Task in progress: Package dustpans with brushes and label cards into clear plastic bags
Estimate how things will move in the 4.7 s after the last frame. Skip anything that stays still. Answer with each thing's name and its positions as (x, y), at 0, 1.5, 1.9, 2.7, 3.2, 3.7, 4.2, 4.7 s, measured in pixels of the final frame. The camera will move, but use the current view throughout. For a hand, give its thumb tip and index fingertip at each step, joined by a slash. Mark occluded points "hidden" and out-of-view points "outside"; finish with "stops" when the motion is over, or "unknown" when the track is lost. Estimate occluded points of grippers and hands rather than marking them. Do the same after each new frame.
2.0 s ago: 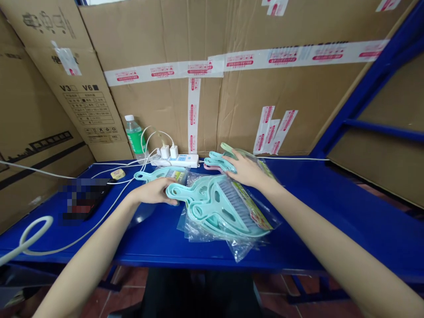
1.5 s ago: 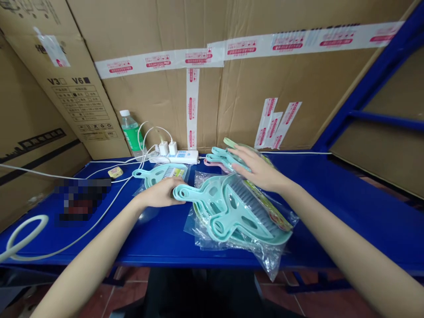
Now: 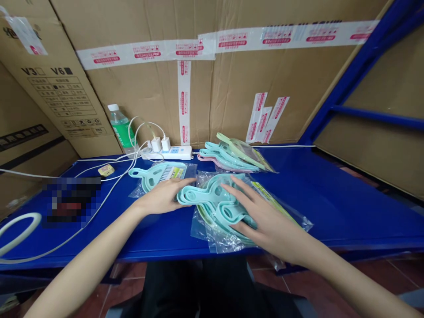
large stack of bagged teal and green dustpan sets: (232, 210) (298, 197) (292, 193) (299, 197) stops
small stack of bagged pink, teal and green dustpan sets: (235, 155) (235, 155) (235, 155) (247, 152) (267, 151) (264, 155) stops
teal dustpan: (159, 176) (159, 176) (159, 176) (159, 176) (159, 176) (159, 176) (161, 186) (165, 185)
teal hand brush: (162, 175) (162, 175) (162, 175) (162, 175) (162, 175) (162, 175) (158, 184) (162, 183)
clear plastic bag: (169, 177) (169, 177) (169, 177) (169, 177) (169, 177) (169, 177) (166, 187) (170, 186)
yellow label card: (177, 174) (177, 174) (177, 174) (177, 174) (177, 174) (177, 174) (169, 186) (176, 186)
left hand: (191, 204)/(199, 181) (256, 193)/(261, 182) (216, 158)/(218, 148) unknown
right hand: (227, 217)/(217, 184) (296, 183)/(285, 164) (283, 205)/(280, 161) (253, 162)/(242, 149) (274, 156)/(262, 139) (265, 157)/(250, 141) (193, 188)/(181, 185) (191, 185)/(185, 176)

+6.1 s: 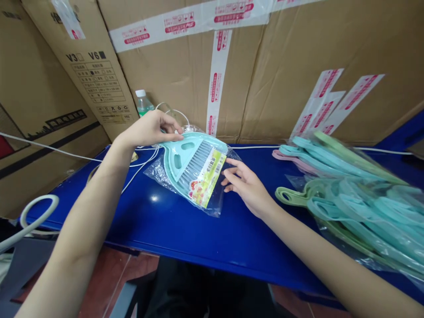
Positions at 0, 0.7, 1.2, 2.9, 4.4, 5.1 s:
teal dustpan: (193, 168) (173, 169) (159, 161) (210, 179) (222, 206) (233, 217)
teal hand brush: (190, 164) (173, 167) (160, 160) (212, 178) (214, 200) (231, 138)
clear plastic bag: (191, 177) (178, 176) (173, 169) (148, 175) (142, 180) (142, 180)
yellow label card: (207, 178) (237, 176) (190, 172) stops
left hand: (184, 140)/(181, 140) (162, 152)/(159, 152) (148, 149)/(146, 150) (139, 149)/(136, 151) (201, 216)/(187, 208) (210, 215)/(209, 196)
right hand: (219, 171)/(222, 161) (230, 165)/(226, 162) (212, 152)/(207, 151) (224, 168)/(224, 173) (205, 216)/(223, 230) (230, 144)/(236, 150)

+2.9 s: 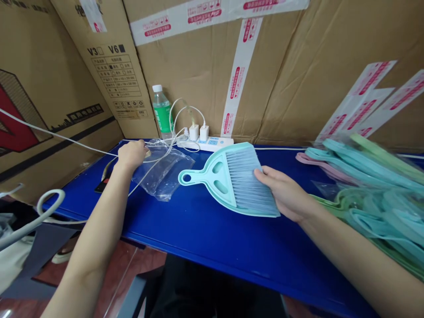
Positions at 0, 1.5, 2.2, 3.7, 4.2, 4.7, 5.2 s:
teal dustpan: (235, 180) (251, 210) (262, 225) (279, 230) (274, 228) (276, 208) (300, 208)
teal hand brush: (232, 179) (236, 203) (254, 137) (241, 129) (229, 141) (241, 143) (241, 143)
left hand: (154, 145)/(150, 146) (222, 219)/(205, 209) (229, 218)/(227, 198) (230, 217)/(223, 208) (228, 216)/(220, 208) (229, 201)/(226, 194) (242, 194)/(244, 186)
right hand: (245, 169)/(245, 174) (226, 220)/(248, 236) (254, 143)/(259, 150) (235, 146)/(240, 136) (224, 154)/(225, 145) (272, 152)/(271, 143) outside/(423, 211)

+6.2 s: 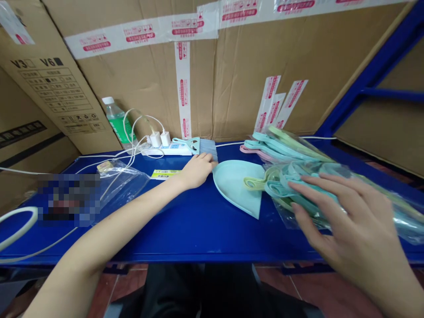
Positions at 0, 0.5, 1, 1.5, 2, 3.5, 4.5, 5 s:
teal dustpan: hidden hidden hidden hidden (292, 169) (142, 154) (146, 151) (175, 169)
teal hand brush: hidden hidden hidden hidden (288, 165) (138, 153) (141, 150) (171, 168)
clear plastic bag: hidden hidden hidden hidden (312, 174) (146, 162) (146, 158) (169, 182)
yellow label card: hidden hidden hidden hidden hidden (181, 152) (151, 175) (151, 175)
left hand: (206, 169)/(215, 167) (220, 164)/(228, 160) (296, 167)/(298, 168) (245, 159)/(247, 157) (279, 159)/(275, 147) (103, 157)/(110, 143) (103, 155)/(104, 147) (137, 169)/(138, 162)
right hand: (293, 196)/(287, 186) (336, 198)/(322, 183) unknown

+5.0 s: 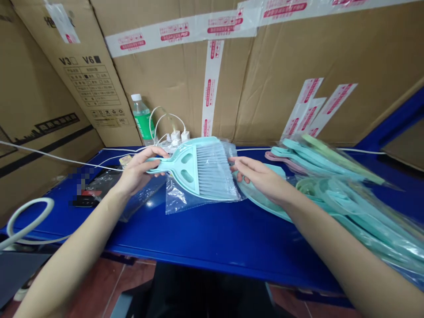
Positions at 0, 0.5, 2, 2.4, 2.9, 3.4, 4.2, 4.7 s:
teal dustpan: (202, 169) (208, 192) (221, 170) (218, 170) (221, 175) (227, 186) (239, 137) (268, 175)
teal hand brush: (197, 168) (203, 189) (217, 170) (213, 172) (215, 170) (217, 175) (285, 124) (296, 118)
clear plastic bag: (201, 183) (208, 202) hidden (125, 171) stops
left hand: (166, 165)/(167, 158) (181, 171)/(178, 173) unknown
right hand: (228, 162)/(222, 165) (221, 179)/(216, 175) (229, 160)/(238, 155) (235, 157)/(230, 156) (205, 199)/(213, 197) (221, 180)/(237, 194) (293, 134)/(282, 158) (305, 128)/(284, 151)

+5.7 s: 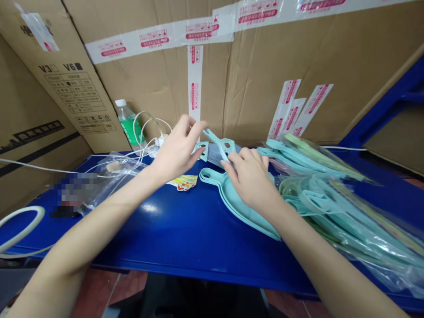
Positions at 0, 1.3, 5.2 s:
teal hand brush: (224, 150) (205, 150) (206, 154)
left hand: (203, 148)/(210, 139) (183, 145)/(186, 145) (88, 261)/(102, 236)
right hand: (222, 161)/(224, 169) (230, 162)/(230, 142) unknown

